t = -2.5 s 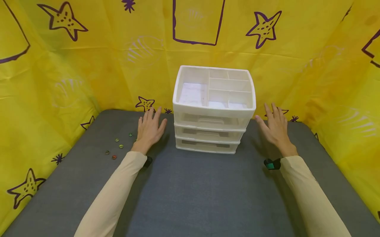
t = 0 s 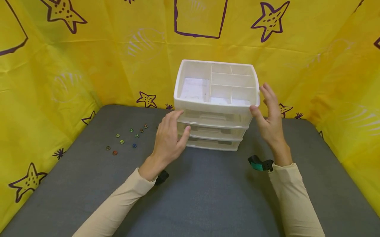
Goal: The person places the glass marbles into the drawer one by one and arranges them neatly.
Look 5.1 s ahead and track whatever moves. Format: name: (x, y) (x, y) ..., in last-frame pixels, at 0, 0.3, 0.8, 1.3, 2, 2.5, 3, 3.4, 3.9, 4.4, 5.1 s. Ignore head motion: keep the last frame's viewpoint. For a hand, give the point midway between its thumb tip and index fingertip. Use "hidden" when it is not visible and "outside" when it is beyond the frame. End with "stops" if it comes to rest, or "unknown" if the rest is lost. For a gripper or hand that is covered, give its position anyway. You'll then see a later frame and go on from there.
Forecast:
clear plastic drawer: (213, 118) (213, 118) (213, 118) (213, 118) (212, 117) (212, 117) (212, 120) (213, 122) (214, 123) (215, 125) (215, 128)
left hand: (183, 119) (195, 124) (207, 125) (213, 124) (215, 121) (213, 120) (214, 126) (215, 130) (216, 133) (215, 136) (216, 142)

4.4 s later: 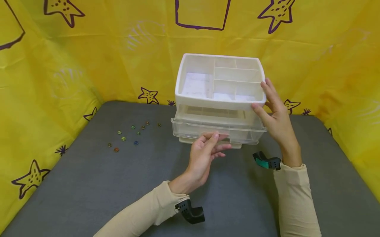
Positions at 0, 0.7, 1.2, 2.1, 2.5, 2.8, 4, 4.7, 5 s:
clear plastic drawer: (218, 124) (218, 126) (218, 128) (217, 130) stops
left hand: (218, 135) (220, 141) (219, 143) (215, 147) (217, 150) (218, 150) (210, 166) (169, 144) (149, 131)

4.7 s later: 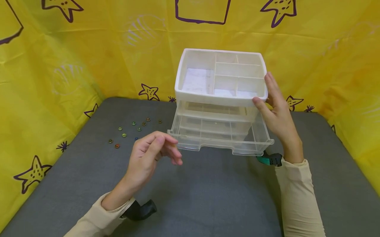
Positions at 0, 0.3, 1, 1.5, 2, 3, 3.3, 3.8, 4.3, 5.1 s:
blue glass marble: (137, 138) hidden hidden hidden hidden hidden hidden (139, 140) (142, 136) (145, 128)
left hand: (168, 142) (147, 128) (146, 122) (147, 127) (143, 131) (137, 138) (136, 139) (135, 142) (138, 138) (142, 129)

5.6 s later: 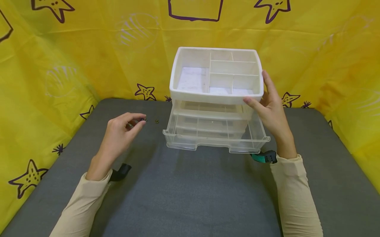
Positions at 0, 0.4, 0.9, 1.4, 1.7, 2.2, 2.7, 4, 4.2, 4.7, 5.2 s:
blue glass marble: (144, 119) (147, 113) (155, 110) (167, 108) (175, 108) (191, 113) (201, 116) (206, 128) stops
left hand: (142, 120) (147, 114) (155, 113) (167, 110) (176, 110) (191, 115) (202, 118) (206, 131) stops

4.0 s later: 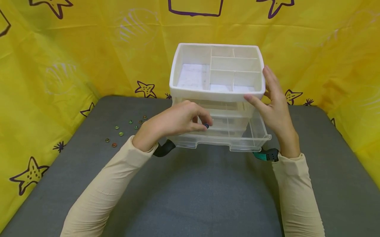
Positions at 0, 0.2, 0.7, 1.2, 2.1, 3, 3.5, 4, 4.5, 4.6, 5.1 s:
blue glass marble: (207, 126) (207, 127) (207, 127) (207, 127) (206, 129) (212, 134) hidden hidden hidden hidden hidden
left hand: (207, 130) (207, 130) (207, 130) (207, 131) (206, 132) (199, 112) (181, 109) (166, 115) (153, 122) (152, 124) (148, 129)

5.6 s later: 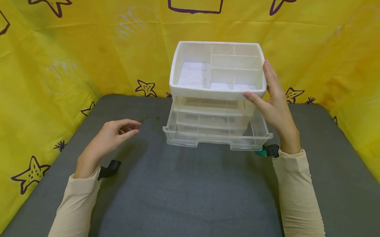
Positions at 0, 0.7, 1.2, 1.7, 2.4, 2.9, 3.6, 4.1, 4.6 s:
red glass marble: hidden hidden hidden hidden (117, 145) (125, 142) (133, 132) (136, 129) (140, 124)
left hand: (137, 130) (128, 138) (122, 142) (115, 143) (114, 149) (122, 144) (132, 135) (135, 132) (139, 128)

